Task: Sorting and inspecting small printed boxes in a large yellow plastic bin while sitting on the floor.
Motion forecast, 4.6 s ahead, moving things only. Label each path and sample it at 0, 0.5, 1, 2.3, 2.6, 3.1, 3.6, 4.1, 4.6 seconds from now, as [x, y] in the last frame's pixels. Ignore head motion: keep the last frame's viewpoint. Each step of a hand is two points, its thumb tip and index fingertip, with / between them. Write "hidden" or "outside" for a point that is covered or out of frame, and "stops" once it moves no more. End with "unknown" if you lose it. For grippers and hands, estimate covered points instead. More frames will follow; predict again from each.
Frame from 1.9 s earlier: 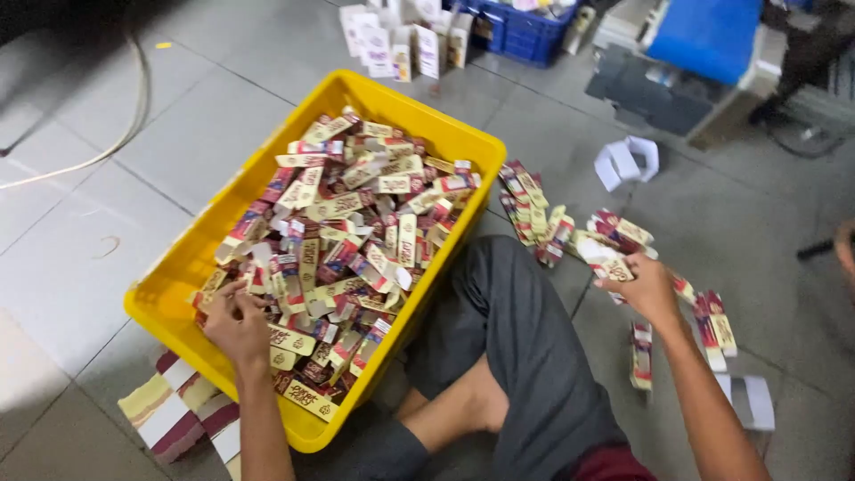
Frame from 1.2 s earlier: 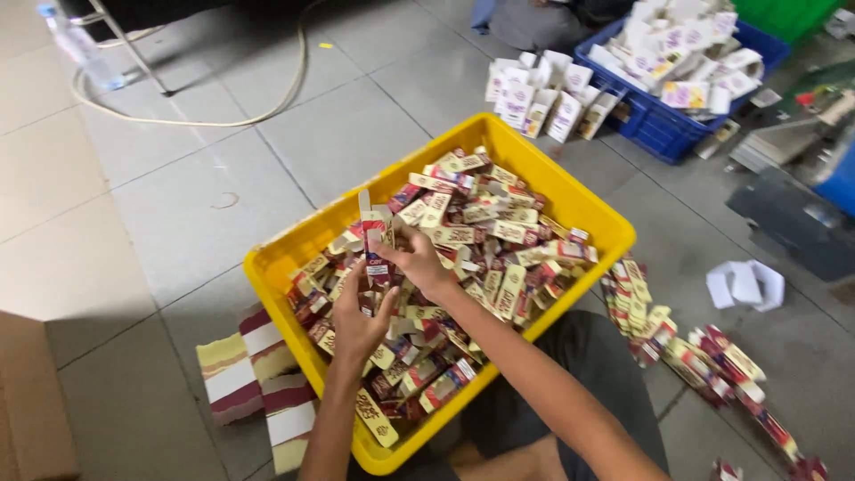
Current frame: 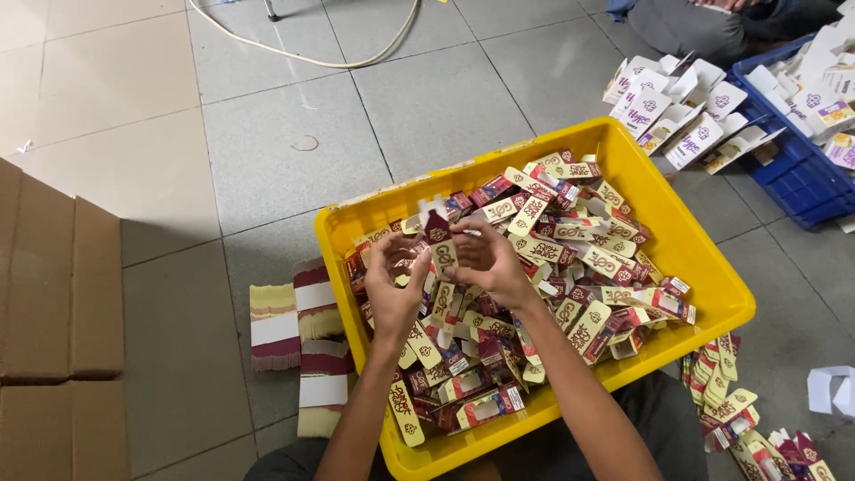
small maroon and cream printed box: [440, 244] [451, 248] [444, 250] [451, 260] [452, 262] [440, 259] [439, 257] [438, 258] [433, 266]
left hand: [430, 253]/[405, 234] [437, 257]/[435, 257] [422, 256]/[437, 283] [439, 269]/[445, 273] [445, 271]/[446, 273] [436, 264]/[443, 259] [440, 267]/[442, 261] [437, 271]/[440, 265] [435, 271]/[437, 281]
right hand: [440, 277]/[446, 228] [430, 271]/[459, 244] [431, 262]/[458, 245] [449, 276]/[450, 250] [449, 275]/[446, 255] [448, 278]/[437, 250] [447, 268]/[436, 252] [451, 267]/[442, 259] [451, 266]/[441, 263]

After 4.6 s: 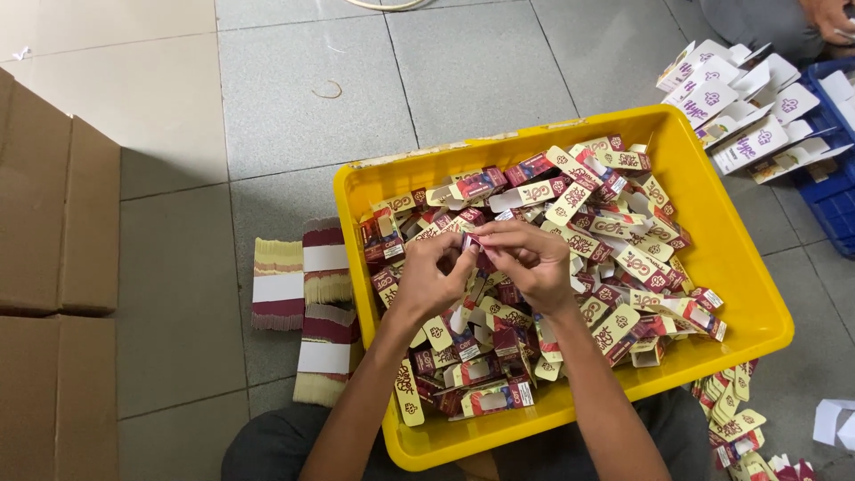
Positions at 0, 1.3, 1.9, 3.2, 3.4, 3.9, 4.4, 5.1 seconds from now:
small maroon and cream printed box: [472, 244] [450, 245] [449, 241] [455, 245] [453, 241] [456, 239] [466, 237] [476, 242]
left hand: [473, 251]/[472, 261] [464, 248]/[458, 259] [459, 248]/[460, 255] [469, 245]/[458, 262] [465, 245]/[457, 260] [461, 241]/[454, 255] [467, 239]/[463, 254] [473, 244]/[467, 258]
right hand: [491, 247]/[483, 243] [483, 249]/[477, 244] [475, 248]/[475, 242] [486, 240]/[484, 241] [487, 246]/[479, 241] [481, 248]/[479, 235] [488, 249]/[487, 237] [495, 252]/[500, 241]

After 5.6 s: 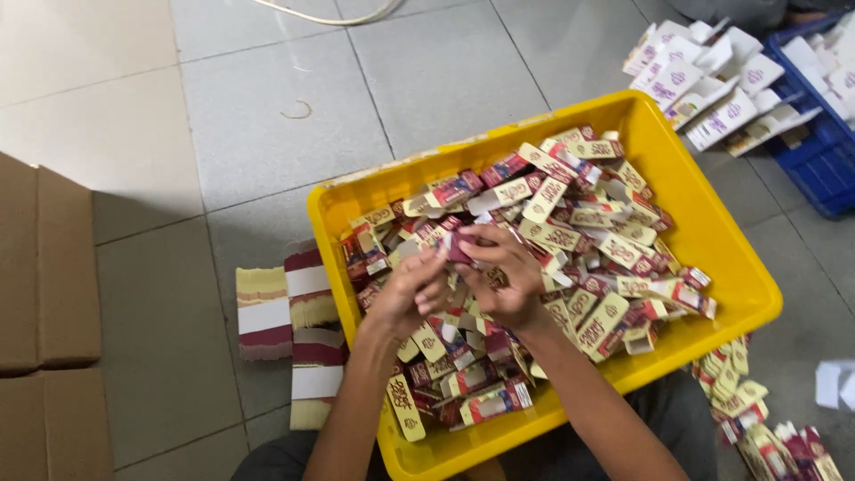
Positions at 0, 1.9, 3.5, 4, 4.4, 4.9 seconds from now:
small maroon and cream printed box: hidden hidden [721, 387] [761, 444] [688, 428] [489, 274]
left hand: [440, 248]/[444, 265] [479, 275]/[443, 282] [703, 413]/[712, 393] [754, 465]/[756, 421] [686, 427]/[674, 367] [485, 277]/[493, 246]

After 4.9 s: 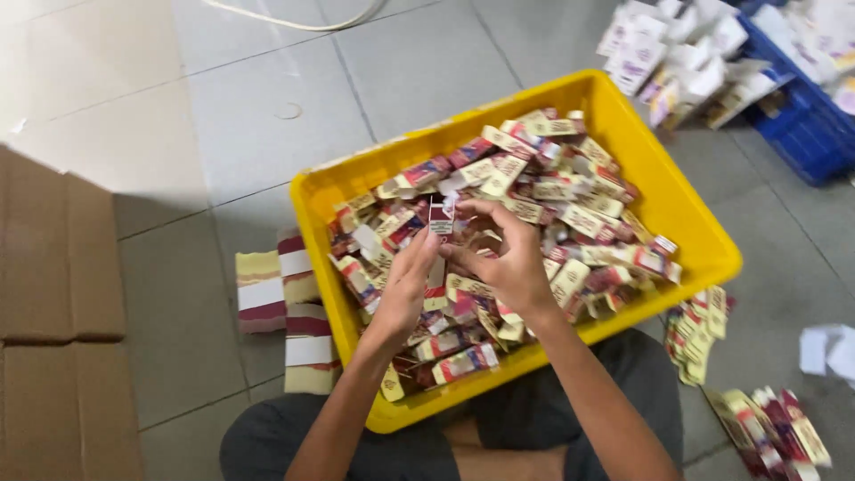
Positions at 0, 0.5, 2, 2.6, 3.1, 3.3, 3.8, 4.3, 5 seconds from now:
small maroon and cream printed box: [440, 234] [405, 213] [422, 200] [418, 204] [412, 211] [409, 209] [396, 207] [386, 219] [381, 220]
left hand: [430, 233]/[447, 211] [403, 218]/[402, 198] [414, 223]/[406, 199] [415, 220]/[408, 204] [412, 226]/[398, 199] [406, 226]/[395, 201] [401, 222]/[388, 215] [397, 226]/[406, 223] [396, 226]/[403, 228]
right hand: [436, 255]/[458, 208] [426, 206]/[405, 195] [428, 203]/[424, 180] [437, 198]/[425, 189] [427, 203]/[419, 198] [426, 210]/[424, 202] [425, 203]/[422, 188] [412, 214]/[411, 201] [409, 211]/[409, 206]

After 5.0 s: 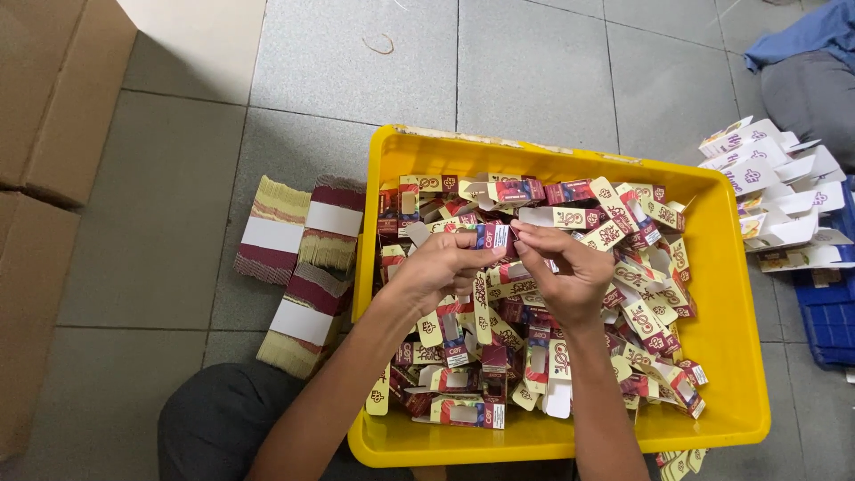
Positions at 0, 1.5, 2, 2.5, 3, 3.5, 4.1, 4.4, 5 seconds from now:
left hand: [496, 253]/[500, 257] [498, 251]/[504, 256] [494, 250]/[505, 241] [499, 252]/[510, 241] [496, 251]/[508, 240] [503, 254]/[515, 246] [501, 252]/[512, 241] [504, 255]/[516, 246] [497, 254]/[510, 251]

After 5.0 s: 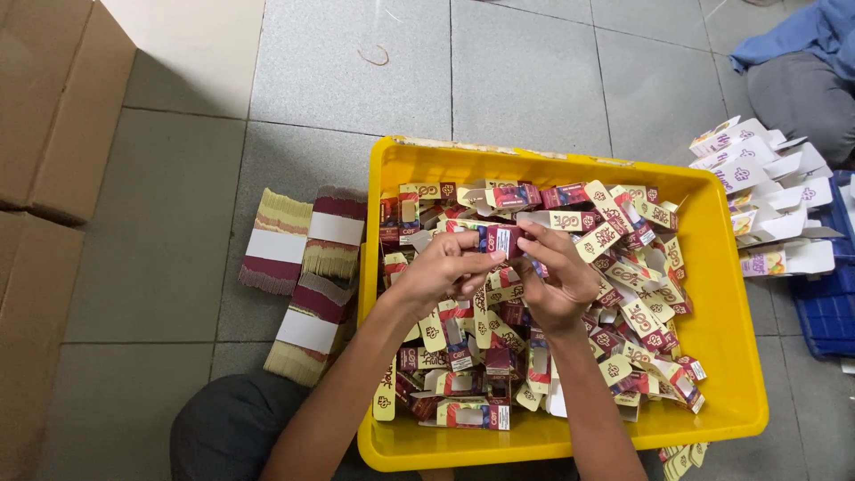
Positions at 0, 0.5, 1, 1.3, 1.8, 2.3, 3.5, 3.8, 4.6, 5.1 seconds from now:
small maroon and cream printed box: [484, 239] [481, 244] [523, 228] hidden hidden hidden hidden hidden hidden hidden
small maroon and cream printed box: hidden hidden hidden hidden outside outside [575, 300] [576, 290] [572, 315] [570, 315]
left hand: [493, 259]/[505, 255] [492, 256]/[497, 262] [488, 243]/[497, 226] [476, 237]/[490, 229] [471, 224]/[474, 220] [455, 228]/[461, 223] [550, 302]/[552, 267] [556, 297]/[536, 277] [539, 304]/[538, 315] [537, 317]/[534, 313]
right hand: [509, 254]/[518, 247] [508, 253]/[512, 248] [554, 237]/[574, 205] [665, 298]/[679, 277] outside outside [540, 316]/[565, 293] [562, 305]/[580, 293] [569, 339]/[573, 296] [569, 333]/[571, 294]

